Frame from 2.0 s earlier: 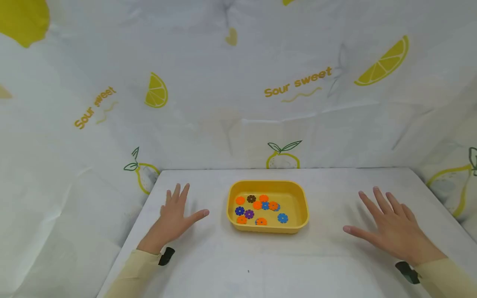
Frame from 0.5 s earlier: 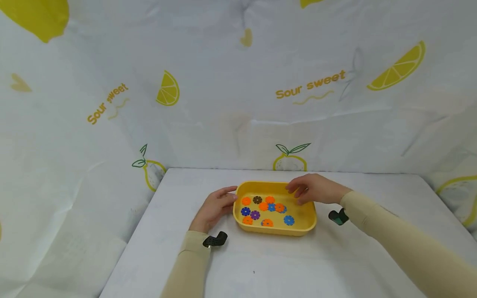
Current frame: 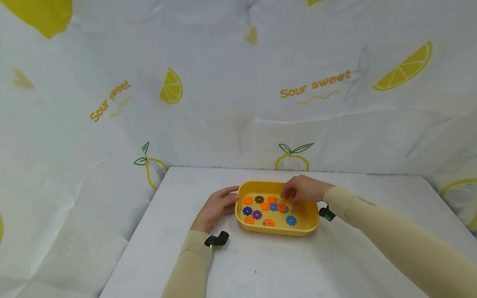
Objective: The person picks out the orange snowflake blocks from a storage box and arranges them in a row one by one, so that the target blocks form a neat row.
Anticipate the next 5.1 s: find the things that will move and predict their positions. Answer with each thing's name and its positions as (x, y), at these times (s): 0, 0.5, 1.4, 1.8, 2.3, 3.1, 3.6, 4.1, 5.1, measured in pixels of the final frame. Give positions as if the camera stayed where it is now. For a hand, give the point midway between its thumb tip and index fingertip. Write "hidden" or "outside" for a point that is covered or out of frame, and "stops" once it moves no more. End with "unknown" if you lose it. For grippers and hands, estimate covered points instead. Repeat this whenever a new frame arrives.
orange snowflake block: (282, 208) (282, 208) (281, 208) (286, 200) (311, 198) (341, 215) (336, 217) stops
right hand: (291, 203) (287, 208) (285, 212) (291, 203) (316, 201) (346, 219) (341, 220) (341, 220) (323, 196)

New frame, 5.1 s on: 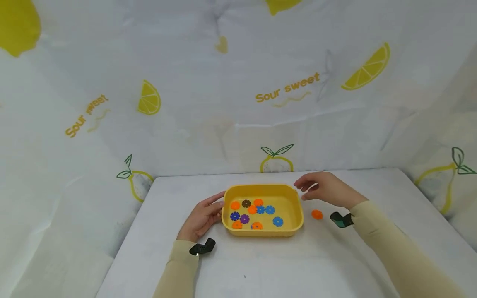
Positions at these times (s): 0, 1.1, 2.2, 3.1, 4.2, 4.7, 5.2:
orange snowflake block: (256, 226) (256, 225) (255, 208) (308, 201) (328, 212) stops
right hand: (304, 194) (260, 226) (261, 210) (313, 202) (332, 213) (333, 214) (334, 209)

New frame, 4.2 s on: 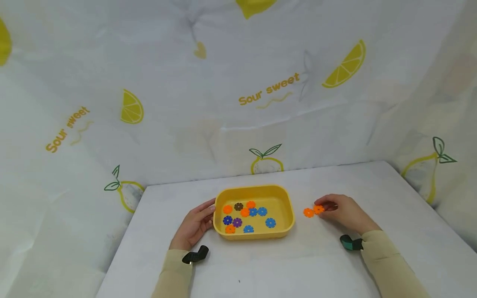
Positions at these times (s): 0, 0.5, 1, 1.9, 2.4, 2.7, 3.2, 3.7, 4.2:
orange snowflake block: (245, 212) (245, 212) (245, 212) (245, 212) (244, 211) (244, 211) (244, 211) (247, 206) (267, 198)
right hand: (323, 211) (324, 211) (324, 207) (250, 207) (246, 212) (248, 213) (248, 214) (251, 209) (272, 200)

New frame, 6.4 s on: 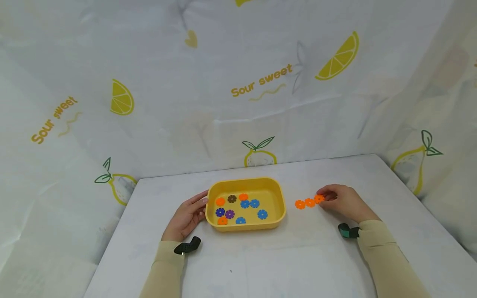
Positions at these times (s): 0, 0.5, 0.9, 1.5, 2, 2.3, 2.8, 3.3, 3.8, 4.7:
orange snowflake block: (243, 197) (243, 197) (243, 197) (243, 197) (243, 197) (243, 197) (239, 196) (238, 198) (238, 199) (253, 188)
right hand: (325, 201) (325, 201) (325, 200) (297, 186) (250, 193) (245, 197) (242, 200) (241, 201) (242, 201) (255, 190)

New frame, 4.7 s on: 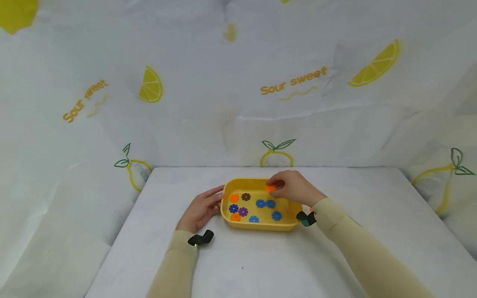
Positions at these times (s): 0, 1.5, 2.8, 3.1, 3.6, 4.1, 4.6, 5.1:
orange snowflake block: (271, 188) (350, 205) (349, 206) (349, 207) (351, 210) stops
right hand: (274, 190) (354, 207) (353, 209) (353, 209) (353, 206) (303, 186) (253, 201) (239, 217)

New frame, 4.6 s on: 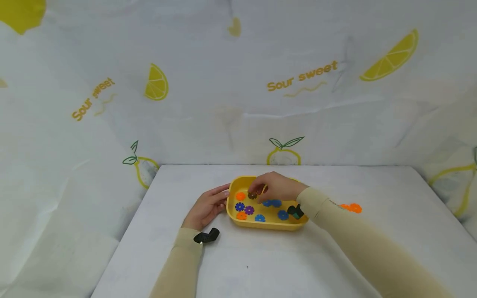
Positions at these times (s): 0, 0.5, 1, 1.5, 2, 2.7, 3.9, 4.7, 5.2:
orange snowflake block: (241, 216) (241, 216) (240, 215) (242, 209) (250, 195) (314, 186) (371, 205) stops
right hand: (258, 198) (244, 214) (243, 218) (245, 211) (255, 197) (321, 188) (379, 208) stops

